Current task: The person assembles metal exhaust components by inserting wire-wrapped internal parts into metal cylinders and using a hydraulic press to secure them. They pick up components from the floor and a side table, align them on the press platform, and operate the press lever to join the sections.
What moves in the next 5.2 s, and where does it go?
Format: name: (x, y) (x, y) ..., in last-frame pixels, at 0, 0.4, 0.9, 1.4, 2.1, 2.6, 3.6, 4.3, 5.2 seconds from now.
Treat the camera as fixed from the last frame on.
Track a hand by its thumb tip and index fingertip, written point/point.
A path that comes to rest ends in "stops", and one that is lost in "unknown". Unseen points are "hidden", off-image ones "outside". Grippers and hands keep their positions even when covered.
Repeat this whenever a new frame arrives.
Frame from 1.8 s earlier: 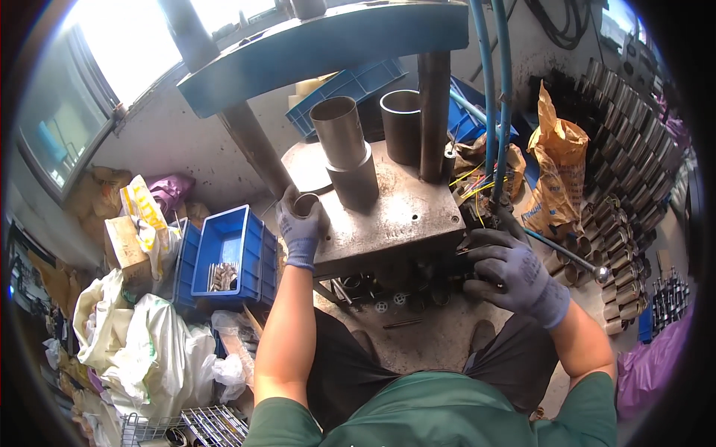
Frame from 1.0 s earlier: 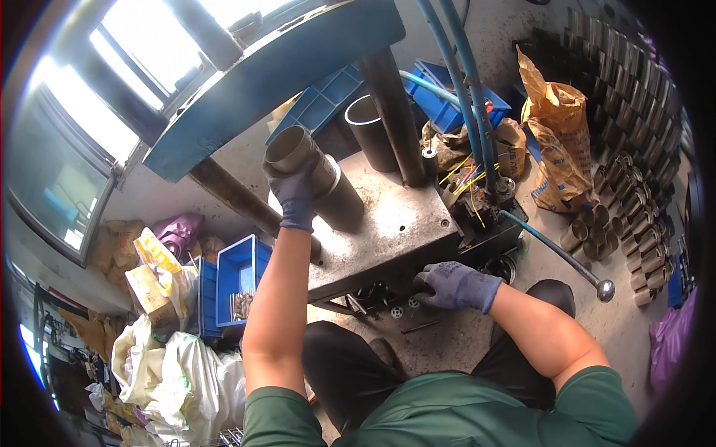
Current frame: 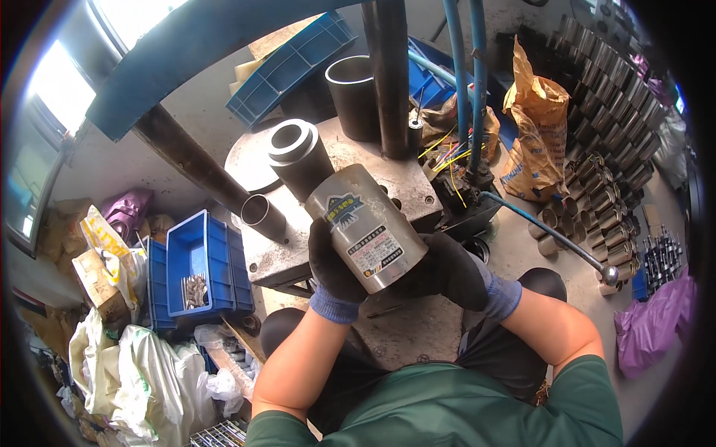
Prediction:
steel cylinder shell with label: (366, 228) (394, 226) (406, 208) (392, 212) (404, 224) (404, 233) hidden hidden hidden
wide thick steel sleeve: (304, 170) (304, 170) (304, 170) (304, 170) (304, 170) (304, 170) (304, 170) (302, 168) (377, 175)
left hand: (303, 220)/(364, 188) (372, 229)/(381, 199) (393, 231)/(391, 219) (384, 226)/(390, 215) (387, 235)/(391, 212) (385, 247)/(376, 211) (158, 256)/(164, 254) (316, 192)/(309, 179) (307, 176)/(299, 170)
right hand: (432, 229)/(398, 244) (442, 229)/(403, 225) (424, 240)/(438, 199) (411, 251)/(431, 207) (428, 250)/(432, 210) (435, 257)/(434, 205) (429, 228)/(420, 217) (355, 185)/(345, 146) (400, 160)/(401, 134)

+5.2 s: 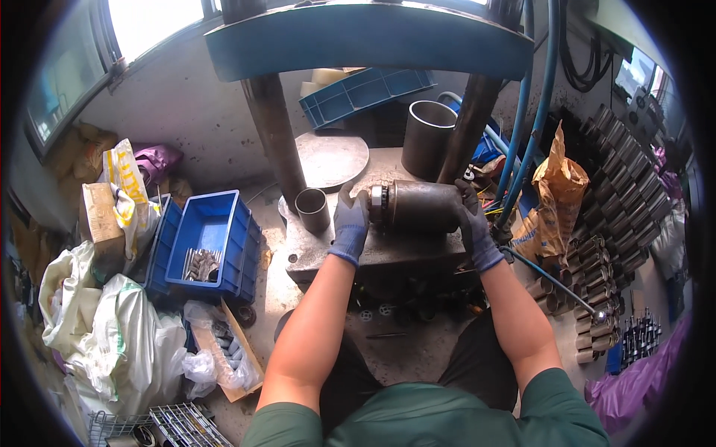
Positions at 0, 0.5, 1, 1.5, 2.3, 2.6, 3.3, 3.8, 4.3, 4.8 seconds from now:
wide thick steel sleeve: (425, 208) (420, 207) (408, 212) (400, 209) (370, 175) stops
narrow thick steel pusher tube: hidden hidden hidden (475, 243) (439, 202) stops
wire-wound stator ring: (378, 207) (352, 230) (322, 243) (322, 243) (322, 243) (322, 243) (386, 257) (462, 297) (547, 345) (477, 427)
left hand: (362, 190)/(352, 183) (356, 236)/(353, 208) (396, 232)/(398, 202) (440, 223)/(440, 192) (346, 180)/(341, 168) (312, 224)/(310, 214) (367, 256)/(371, 246) (438, 319)/(466, 302) (422, 324)/(435, 307) (382, 316)/(388, 309)
right hand: (451, 200)/(454, 179) (457, 182)/(442, 181) (453, 195)/(428, 187) (503, 231)/(496, 226) (454, 218)/(454, 185) (470, 212)/(470, 188) (466, 276)/(457, 274) (461, 302)/(458, 301) (547, 345)/(548, 352) (482, 426)/(485, 429)

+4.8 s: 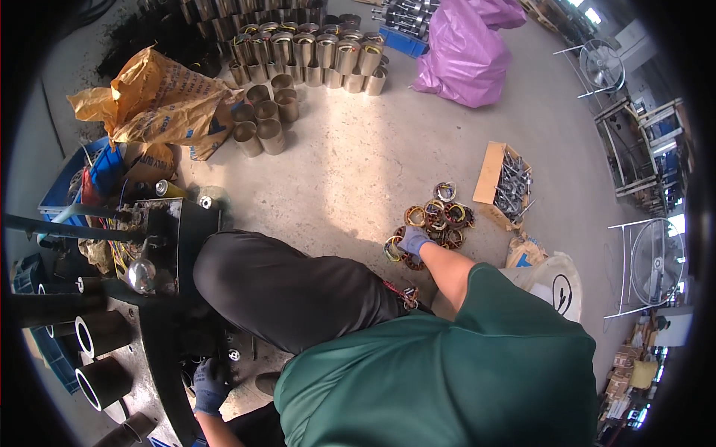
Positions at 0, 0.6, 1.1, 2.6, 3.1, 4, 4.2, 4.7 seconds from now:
wire-wound stator ring: (397, 248) (421, 239) hidden hidden hidden hidden hidden hidden
steel cylinder with wired stator inside: hidden hidden hidden outside outside (129, 378) (143, 355) (148, 352)
left hand: (222, 370)/(217, 360) (224, 371)/(220, 363) (162, 415)/(146, 409) outside outside (161, 380)/(119, 414) (179, 359)/(137, 383) (178, 375)/(131, 386)
right hand: (398, 244)/(405, 236) (425, 239)/(426, 230) (377, 170)/(377, 169) (211, 285)/(202, 285) (207, 303)/(198, 310) (126, 332)/(141, 356) (132, 313)/(142, 346) (129, 299)/(137, 325)

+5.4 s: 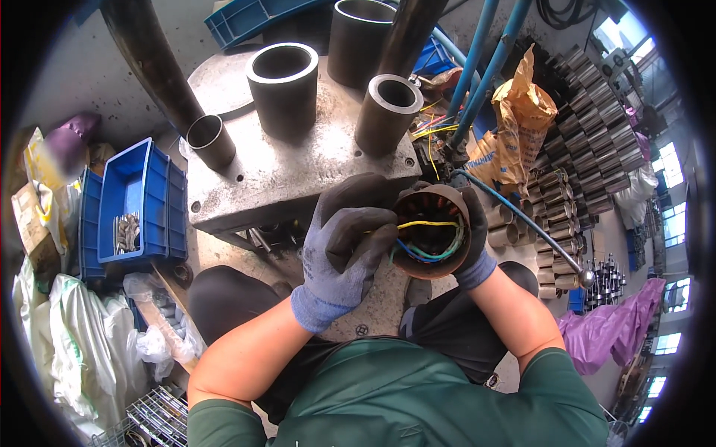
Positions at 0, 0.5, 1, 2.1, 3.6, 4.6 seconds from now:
narrow thick steel pusher tube: (387, 114) (387, 114) (387, 114) (387, 114) (358, 122) outside
steel cylinder with wired stator inside: (431, 230) (443, 154) (352, 20) (280, 34) stops
blue press lever with ball knob: (528, 221) (528, 221) (528, 221) hidden (538, 162) (542, 174)
left hand: (383, 233)/(387, 215) (327, 177)/(334, 172) (419, 212)/(414, 191) (428, 258)/(426, 229) (390, 132)/(345, 97) outside
right hand: (469, 188)/(419, 186) (509, 139)/(473, 116) outside (282, 25)/outside (596, 127)/(595, 115) (601, 125)/(599, 112)

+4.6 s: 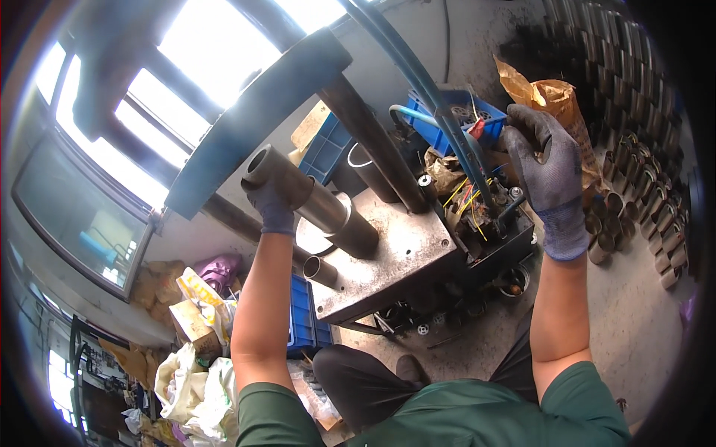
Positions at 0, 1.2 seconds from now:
narrow thick steel pusher tube: (279, 177) (296, 178)
left hand: (281, 162)/(257, 165) (321, 259)/(292, 268)
right hand: (510, 128)/(512, 110) (515, 154)/(520, 132)

